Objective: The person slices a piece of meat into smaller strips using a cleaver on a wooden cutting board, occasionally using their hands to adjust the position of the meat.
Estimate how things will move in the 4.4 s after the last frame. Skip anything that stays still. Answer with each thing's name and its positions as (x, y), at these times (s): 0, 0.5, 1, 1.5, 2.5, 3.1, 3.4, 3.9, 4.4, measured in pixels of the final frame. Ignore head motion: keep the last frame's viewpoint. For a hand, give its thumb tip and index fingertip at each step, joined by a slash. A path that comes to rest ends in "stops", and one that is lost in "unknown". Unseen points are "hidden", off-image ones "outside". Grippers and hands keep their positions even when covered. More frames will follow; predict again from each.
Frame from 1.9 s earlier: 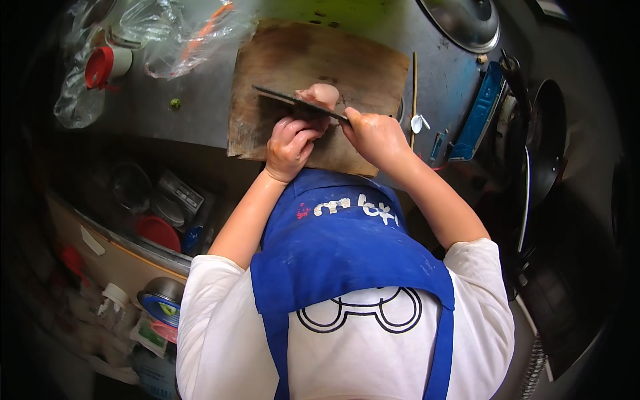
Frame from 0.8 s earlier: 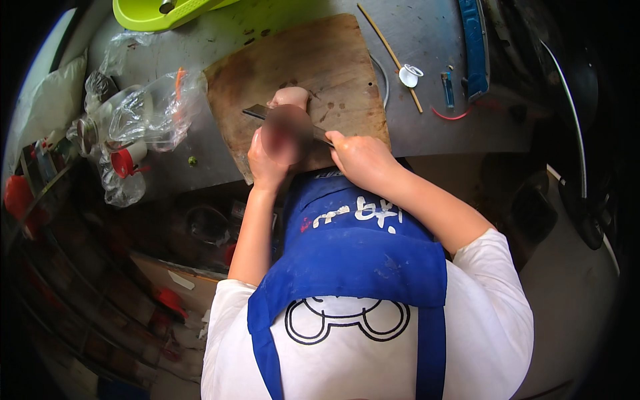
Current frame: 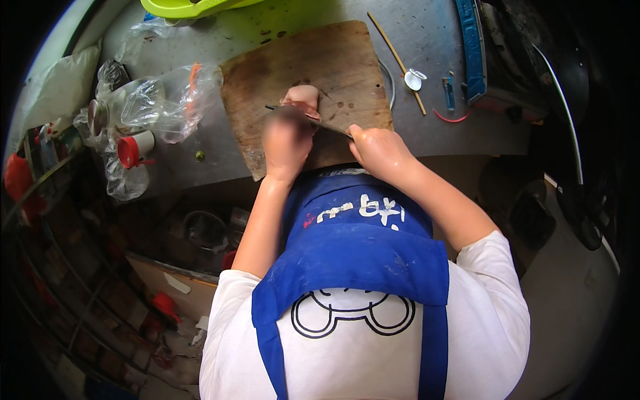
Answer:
steel cleaver with dark handle: (314, 121) (300, 93) (319, 125) (323, 139) (367, 99) (376, 98) (379, 99) (337, 119) (337, 119)
red lean meat chunk: (290, 126) (294, 134) (296, 132) (292, 136) (256, 96) stops
pale fatty meat piece: (302, 98) (314, 88) (307, 94) (304, 97) (326, 86) (323, 83) (325, 87) (303, 129) (315, 139)
left hand: (310, 139)/(308, 119) (307, 140)/(298, 128) (303, 137)/(294, 123) (300, 140)/(292, 129) (308, 95)/(317, 72) (332, 92)/(305, 77) (338, 95)/(314, 81) (324, 141)/(280, 126) (328, 152)/(297, 142)
right hand: (352, 142)/(358, 140) (331, 115)/(340, 115) (359, 163)/(360, 152) (337, 159)/(343, 154) (384, 138)/(388, 132) (393, 146)/(403, 125) (383, 146)/(397, 118) (313, 154)/(318, 138) (328, 148)/(338, 147)

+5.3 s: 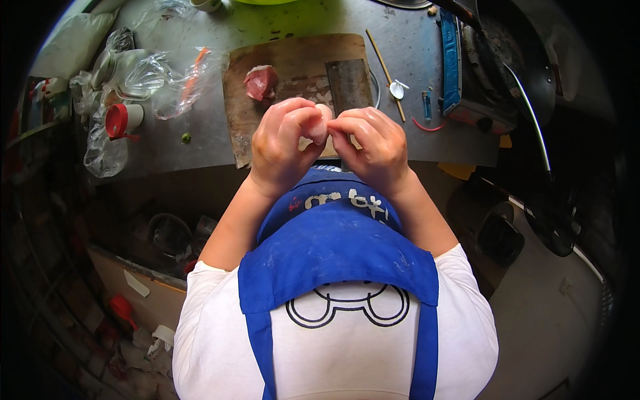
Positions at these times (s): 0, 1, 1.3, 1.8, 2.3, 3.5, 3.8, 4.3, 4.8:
pale fatty meat piece: (318, 123) (326, 126) (323, 125) (322, 127) (319, 123) (315, 122) (315, 123) (316, 125) (315, 137)
left hand: (320, 129)/(314, 113) (329, 123)/(329, 113) (314, 122)/(320, 98) (314, 120)/(322, 94) (316, 120)/(318, 85) (318, 127)/(310, 72) (330, 138)/(288, 67) (327, 133)/(294, 76) (325, 140)/(280, 93)
right hand: (332, 132)/(338, 125) (342, 125)/(348, 124) (341, 130)/(340, 131) (335, 132)/(339, 127) (350, 122)/(345, 123) (324, 129)/(326, 124) (346, 121)/(350, 118) (339, 135)/(344, 129) (366, 110)/(368, 111)

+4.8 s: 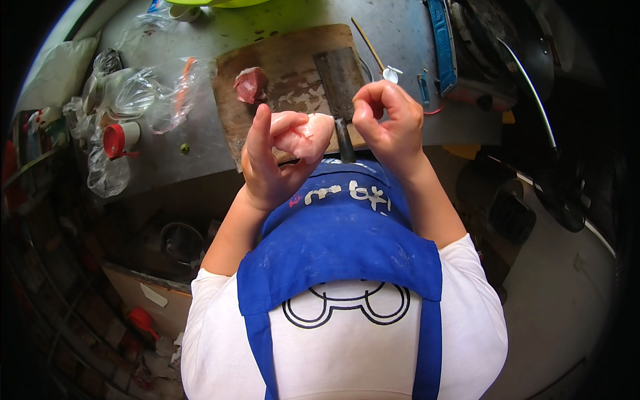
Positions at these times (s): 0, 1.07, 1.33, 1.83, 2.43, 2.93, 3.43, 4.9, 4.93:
pale fatty meat piece: (308, 136) (308, 142) (301, 131) (300, 130) (304, 129) (303, 128) (299, 126) (264, 129) (262, 129)
left hand: (318, 137)/(261, 99) (328, 157)/(251, 86) (325, 156)/(249, 78) (329, 151)/(249, 82) (315, 136)/(266, 99) (310, 130)/(277, 112) (303, 127)/(262, 97) (261, 137)/(250, 102) (262, 136)/(250, 105)
right hand: (357, 102)/(359, 102) (348, 123)/(345, 126) (352, 119)/(345, 120) (342, 129)/(331, 127) (329, 155)/(329, 140) (320, 148)/(325, 144) (329, 136)/(333, 130) (503, 6)/outside (504, 7)/outside

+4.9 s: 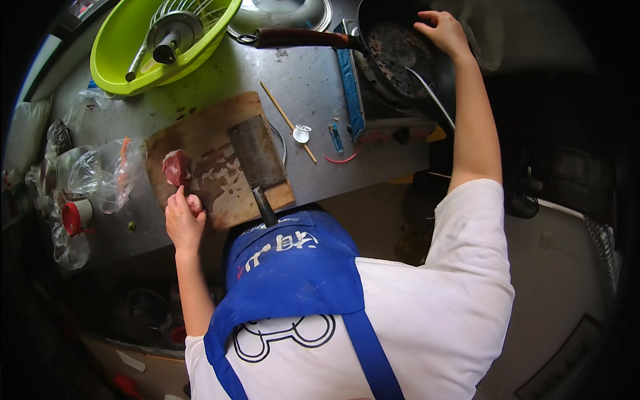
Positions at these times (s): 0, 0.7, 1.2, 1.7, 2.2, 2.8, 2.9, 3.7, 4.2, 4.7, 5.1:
steel cleaver with dark handle: (256, 160) (256, 160) (256, 160) (256, 160) (260, 149) (270, 158) (261, 163) (244, 183) (217, 167) (214, 167) (223, 171)
pale fatty meat piece: (194, 205) (191, 200) (189, 203) (192, 199) (222, 177) (226, 176) (222, 178) (227, 175) stops
left hand: (195, 211)/(180, 184) (198, 209)/(185, 189) (196, 212)/(183, 193) (196, 209)/(182, 188) (221, 191)/(211, 166) (222, 184)/(226, 172) (219, 187)/(221, 176) (227, 188)/(225, 181) (233, 189)/(227, 181) stops
right hand: (413, 29)/(415, 17) (413, 50)/(405, 33) (399, 47)/(387, 31) (427, 48)/(423, 33) (265, 198)/(265, 178) (289, 194)/(288, 177) (287, 194)/(286, 184) (275, 206)/(279, 201) (246, 192)/(255, 189) (243, 192)/(250, 189) (253, 198)/(258, 194)

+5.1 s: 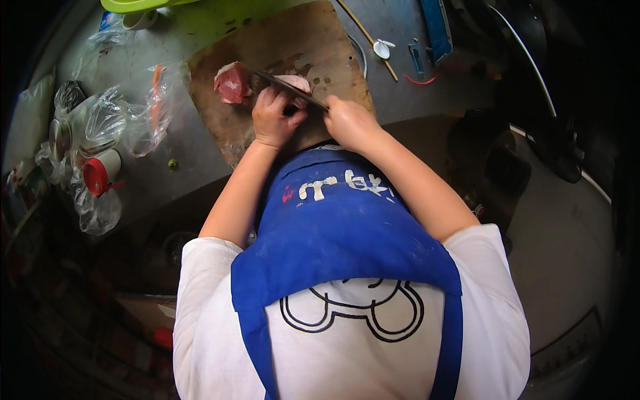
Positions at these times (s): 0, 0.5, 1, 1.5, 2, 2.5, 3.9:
steel cleaver with dark handle: (287, 87) (289, 89) (315, 83) (289, 73) (328, 101) (329, 107) (298, 99)
pale fatty meat piece: (294, 90) (293, 92) (289, 96) (290, 99) (295, 100) (297, 106) (294, 110)
left hand: (301, 108)/(296, 99) (295, 105)/(289, 96) (269, 98)/(268, 87) (297, 109)/(292, 92) (298, 108)/(299, 94) (298, 112)/(296, 103) (297, 112)/(293, 100)
right hand: (327, 116)/(331, 111) (328, 114)/(334, 111) (348, 110)/(351, 108) (326, 95)/(330, 91) (367, 125)/(369, 115) (370, 131)/(372, 123) (337, 123)/(344, 119)

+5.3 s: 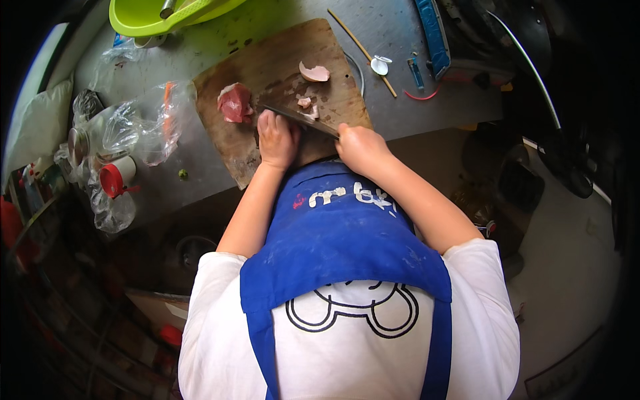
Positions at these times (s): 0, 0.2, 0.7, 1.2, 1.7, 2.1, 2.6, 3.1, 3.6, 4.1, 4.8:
steel cleaver with dark handle: (300, 119) (324, 129) (311, 130) (303, 126) (314, 118) (308, 131) (310, 128) (303, 116) (289, 122) (285, 118) (321, 114)
left hand: (293, 124)/(286, 117) (295, 125)/(289, 115) (294, 133)/(292, 125) (295, 133)/(291, 130) (292, 137)/(293, 124) (289, 135)/(289, 129) (290, 135)/(289, 129) (290, 133)/(286, 125) (290, 134)/(286, 127) (291, 133)/(287, 129) (291, 132)/(287, 123)
right hand: (338, 140)/(346, 139) (358, 146)/(366, 147) (349, 155)/(358, 154) (337, 147)/(345, 145) (344, 140)/(351, 141) (348, 155)/(357, 154) (346, 145)/(350, 144) (339, 139)/(347, 138) (334, 139)/(338, 140) (334, 137)/(335, 135) (354, 141)/(364, 144)

